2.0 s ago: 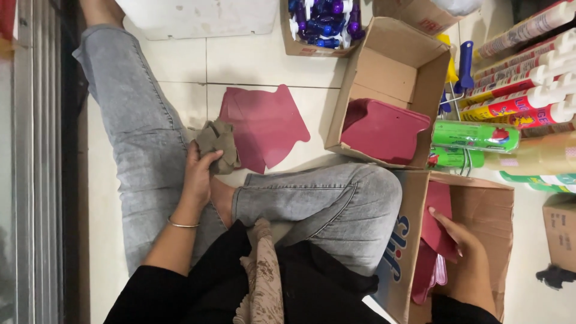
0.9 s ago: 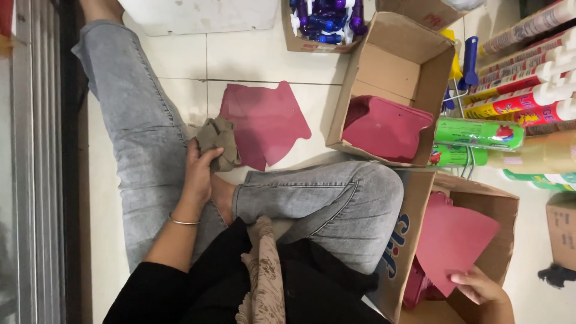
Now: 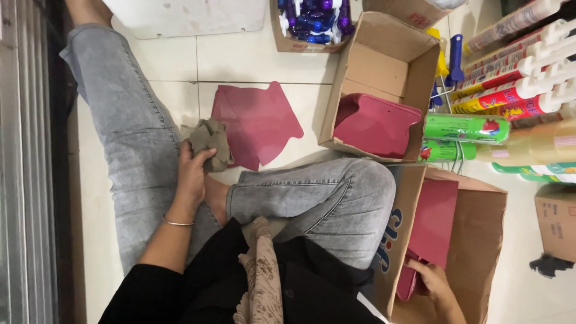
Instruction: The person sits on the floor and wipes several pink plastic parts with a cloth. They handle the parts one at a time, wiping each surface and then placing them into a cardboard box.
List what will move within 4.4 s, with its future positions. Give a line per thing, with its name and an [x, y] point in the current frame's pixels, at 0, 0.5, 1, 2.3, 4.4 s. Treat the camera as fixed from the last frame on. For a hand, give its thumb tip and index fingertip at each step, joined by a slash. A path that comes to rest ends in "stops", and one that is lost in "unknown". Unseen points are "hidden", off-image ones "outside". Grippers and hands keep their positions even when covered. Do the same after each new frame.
stack of pink plastic parts: [427, 241] [470, 253] [519, 220] [243, 117] [243, 117]
pink plastic scraper part: hidden [423, 219] [423, 219] [423, 219] [498, 191]
left hand: [213, 149]/[203, 133] [215, 150]/[205, 135] [208, 139]/[189, 122] [228, 151]/[207, 130] [223, 148]/[204, 132]
right hand: [406, 263]/[412, 261] [471, 288]/[505, 281] [553, 272]/outside [303, 148]/[308, 134] [510, 166]/[500, 182]

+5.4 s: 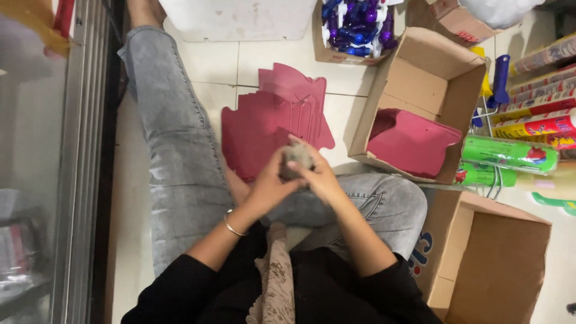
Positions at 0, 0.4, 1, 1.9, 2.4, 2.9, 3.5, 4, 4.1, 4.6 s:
grey-brown cloth: [295, 160] [341, 150] [334, 151] [370, 149] [366, 108] [317, 113] [336, 116] [334, 114] [341, 111] [344, 114]
pink plastic scraper part: [255, 137] [253, 137] [263, 143] [311, 172] [307, 151] [306, 163] [311, 153] [305, 160] [306, 155] [286, 149]
left hand: [305, 180]/[287, 145] [272, 136]/[237, 117] [290, 178]/[273, 136] [227, 138]/[275, 142] [289, 165]/[295, 137] [291, 184]/[300, 157] [293, 186]/[300, 163] [287, 186]/[293, 163] [289, 184]/[291, 164] [257, 129]/[295, 135]
right hand: [290, 159]/[294, 135] [346, 136]/[339, 141] [335, 136]/[333, 138] [344, 171]/[346, 141] [340, 113]/[363, 94] [314, 126]/[318, 98] [322, 127]/[320, 113] [334, 125]/[329, 110] [336, 125]/[335, 107] [334, 128]/[337, 114]

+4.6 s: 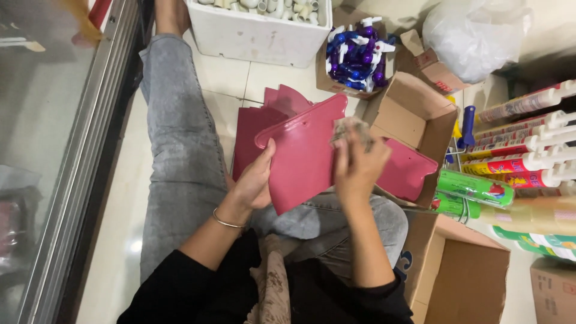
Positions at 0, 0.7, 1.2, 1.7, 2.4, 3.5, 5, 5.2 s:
grey-brown cloth: [351, 132] [352, 149] [376, 152] [374, 181] [294, 155] [295, 151] [369, 191] [407, 176]
pink plastic scraper part: [304, 154] [306, 136] [306, 145] [339, 147] [329, 159] [329, 163] [336, 150] [390, 135]
left hand: [277, 135]/[308, 145] [270, 123]/[299, 129] [270, 127]/[296, 137] [285, 134]/[296, 143] [280, 134]/[304, 139] [268, 138]/[300, 150] [337, 169]/[350, 164] [343, 155]/[362, 136]
right hand: [341, 144]/[345, 132] [342, 159]/[346, 148] [377, 156]/[379, 154] [349, 168]/[359, 172] [291, 164]/[292, 145] [298, 157]/[298, 150] [378, 164]/[364, 169] [421, 156]/[411, 162]

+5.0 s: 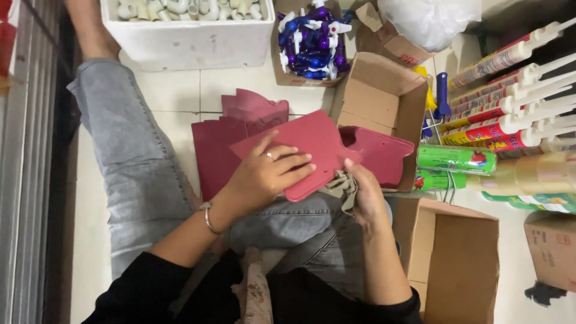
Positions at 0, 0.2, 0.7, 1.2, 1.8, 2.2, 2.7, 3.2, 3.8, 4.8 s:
grey-brown cloth: [343, 188] [381, 163] [413, 118] [396, 128] [370, 129] [373, 100] [254, 183] [262, 179] [253, 172] [256, 163]
pink plastic scraper part: [299, 153] [358, 122] [387, 86] [370, 104] [369, 104] [362, 105] [369, 104] stops
pink plastic scraper part: hidden hidden [222, 152] [222, 152] [222, 152] [222, 152] [223, 156] [235, 151] [266, 154] [294, 190]
left hand: [300, 176]/[312, 169] [304, 160]/[318, 137] [229, 170]/[236, 151] [229, 174]/[237, 160] [233, 172]/[238, 159] [227, 168]/[225, 153] [228, 168]/[210, 157] [222, 158]/[203, 147] [237, 157]/[259, 157] [274, 200]/[285, 198]
right hand: [347, 158]/[334, 165] [391, 140]/[384, 147] [420, 102]/[407, 101] [398, 111]/[399, 122] [357, 126]/[369, 125] [371, 98]/[375, 101] [251, 173]/[255, 165] [253, 166]/[256, 162] [248, 193]/[252, 165] [252, 170]/[248, 143]

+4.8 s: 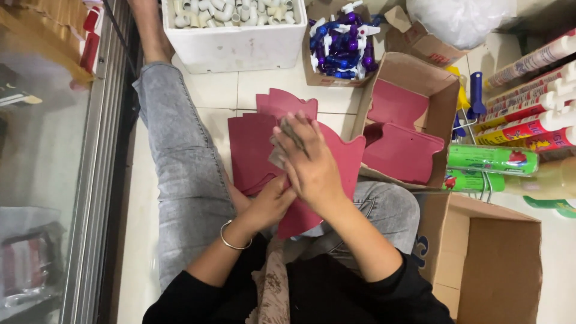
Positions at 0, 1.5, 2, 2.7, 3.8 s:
grey-brown cloth: [285, 146] [274, 179] [347, 174] [284, 211] [349, 126]
pink plastic scraper part: [320, 176] [278, 124] [281, 134] [308, 151] [311, 177]
left hand: [301, 183]/[311, 183] [247, 138]/[269, 138] [246, 137]/[259, 132] [273, 159]/[277, 148] [279, 178]/[283, 193]
right hand: [282, 152]/[279, 128] [277, 193]/[267, 178] [369, 156]/[353, 148] [285, 214]/[283, 200] [349, 130]/[348, 110]

